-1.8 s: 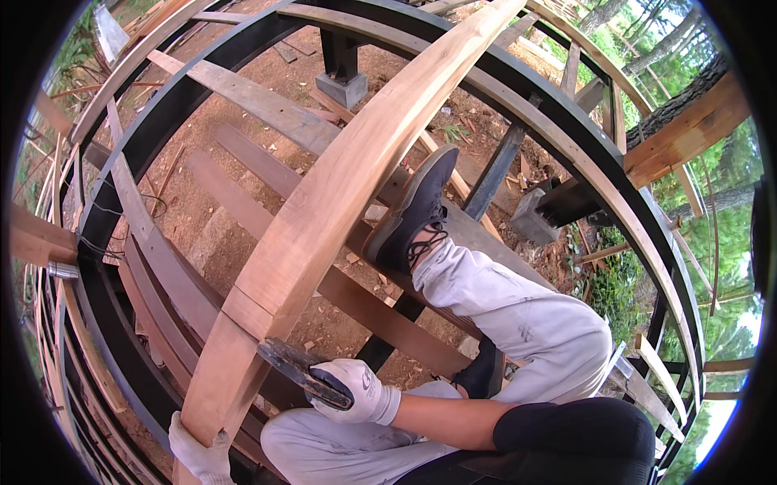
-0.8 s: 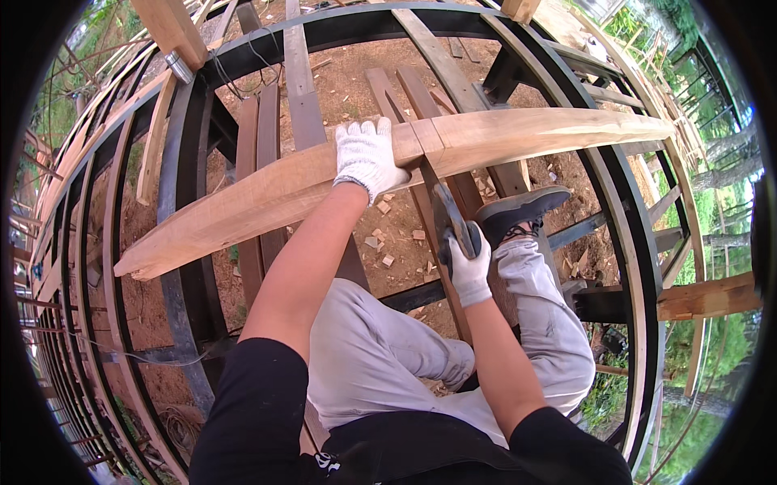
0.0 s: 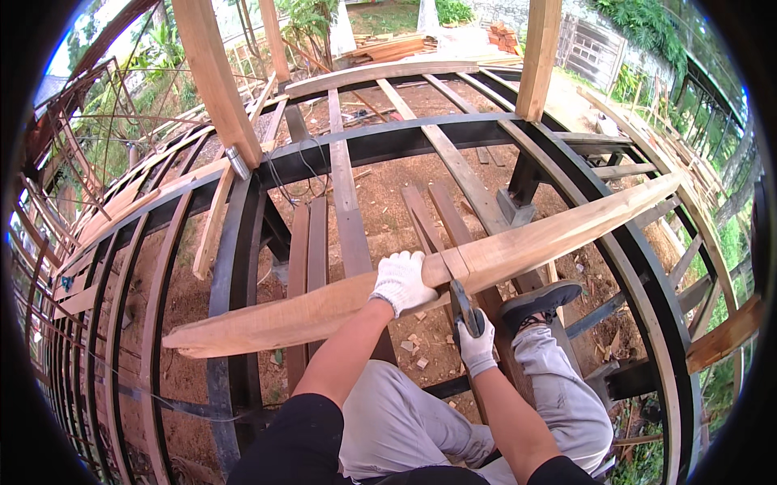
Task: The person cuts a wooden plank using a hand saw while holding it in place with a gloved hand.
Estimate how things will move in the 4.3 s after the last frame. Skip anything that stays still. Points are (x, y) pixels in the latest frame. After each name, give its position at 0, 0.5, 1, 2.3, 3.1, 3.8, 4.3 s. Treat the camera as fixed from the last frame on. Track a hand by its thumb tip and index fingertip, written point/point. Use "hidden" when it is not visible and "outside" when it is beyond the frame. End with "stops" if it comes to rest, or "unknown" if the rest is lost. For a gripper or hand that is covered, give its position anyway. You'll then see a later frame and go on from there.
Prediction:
hand saw with dark handle: (461, 299) (448, 305) (466, 360) (461, 349) (456, 298) (473, 366) (467, 352)
long pale wooden plank with marked lines: (461, 269) (444, 277) (436, 261) (435, 267) (447, 264) (439, 264) (439, 266)
left hand: (434, 292)/(419, 261) (414, 301)/(402, 265) (410, 278)/(390, 245) (410, 287)/(393, 259) (420, 280)/(405, 252) (411, 285)/(393, 257) (408, 284)/(392, 257)
right hand: (456, 322)/(462, 320) (449, 334)/(451, 329) (480, 410)/(488, 397) (474, 394)/(479, 387) (460, 332)/(464, 324) (482, 402)/(485, 395) (475, 389)/(478, 381)

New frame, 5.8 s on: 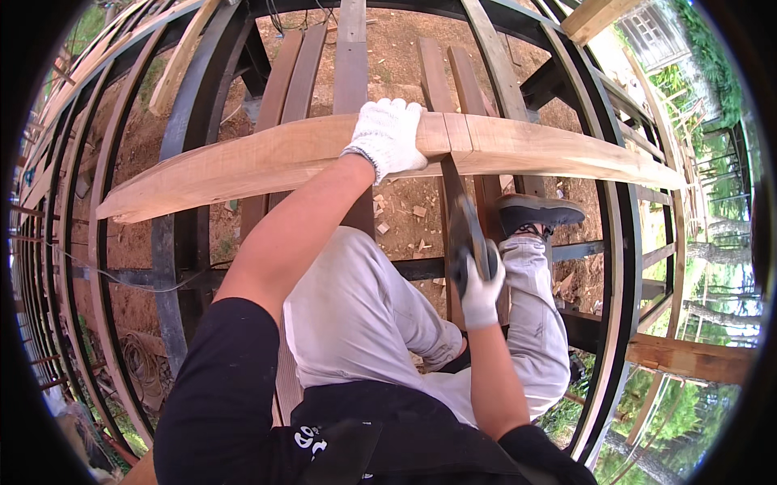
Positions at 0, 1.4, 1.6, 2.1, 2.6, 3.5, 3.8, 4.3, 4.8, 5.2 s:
hand saw with dark handle: (461, 212) (482, 199) (463, 216) (464, 195) (467, 185) (472, 169) (468, 175) stops
long pale wooden plank with marked lines: (464, 144) (488, 155) (461, 142) (466, 143) (469, 145) (472, 149) stops
left hand: (427, 154)/(416, 116) (441, 162)/(428, 122) (425, 157)/(414, 117) (428, 154)/(418, 111) (438, 157)/(427, 104) stops
right hand: (470, 258)/(479, 249) (472, 238)/(488, 227) (469, 259)/(482, 244) (465, 236)/(481, 224) (470, 220)/(485, 209) (473, 196)/(489, 184) (469, 201)/(477, 193) (465, 202)/(480, 190) (464, 202)/(482, 188) (460, 207)/(477, 190)

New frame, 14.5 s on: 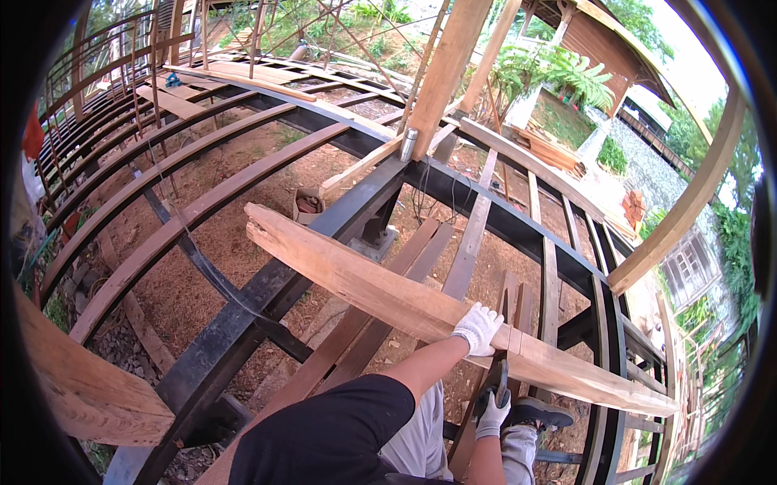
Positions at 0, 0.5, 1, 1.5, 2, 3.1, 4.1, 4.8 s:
left hand: (492, 350)/(497, 317) (489, 351)/(494, 325) (444, 330)/(458, 295) (445, 330)/(458, 294) (443, 328)/(455, 292) (451, 337)/(453, 299) (453, 338)/(454, 299) (444, 336)/(456, 297)
right hand: (487, 392)/(503, 387) (483, 403)/(494, 395) (473, 407)/(492, 397) (478, 401)/(490, 395) (477, 397)/(485, 395) (481, 405)/(493, 403) (484, 396)/(498, 391) (481, 389)/(498, 387)

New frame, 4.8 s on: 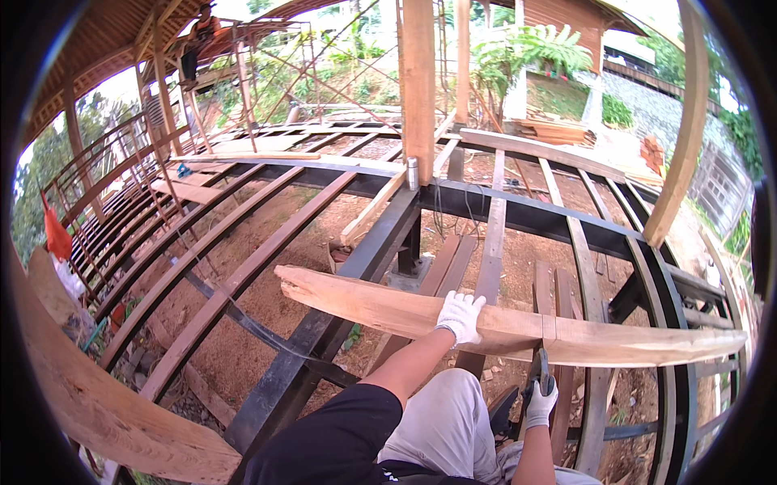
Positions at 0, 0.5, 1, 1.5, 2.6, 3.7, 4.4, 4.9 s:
hand saw with dark handle: (540, 364) (542, 367) (537, 359) (542, 366) (540, 379) (536, 398) (539, 381) (546, 382)
left hand: (478, 339)/(481, 299) (476, 340)/(478, 301) (521, 344)/(523, 311) (525, 342)/(530, 311) (529, 344)/(535, 314) (527, 345)/(533, 314) (529, 345)/(530, 312) (533, 346)/(526, 336)
right hand: (533, 382)/(550, 376) (530, 382)/(543, 377) (532, 378)/(536, 379) (533, 389)/(546, 385) (536, 404)/(548, 399) (530, 431)/(541, 425) (530, 410)/(548, 401) (532, 403)/(550, 395)

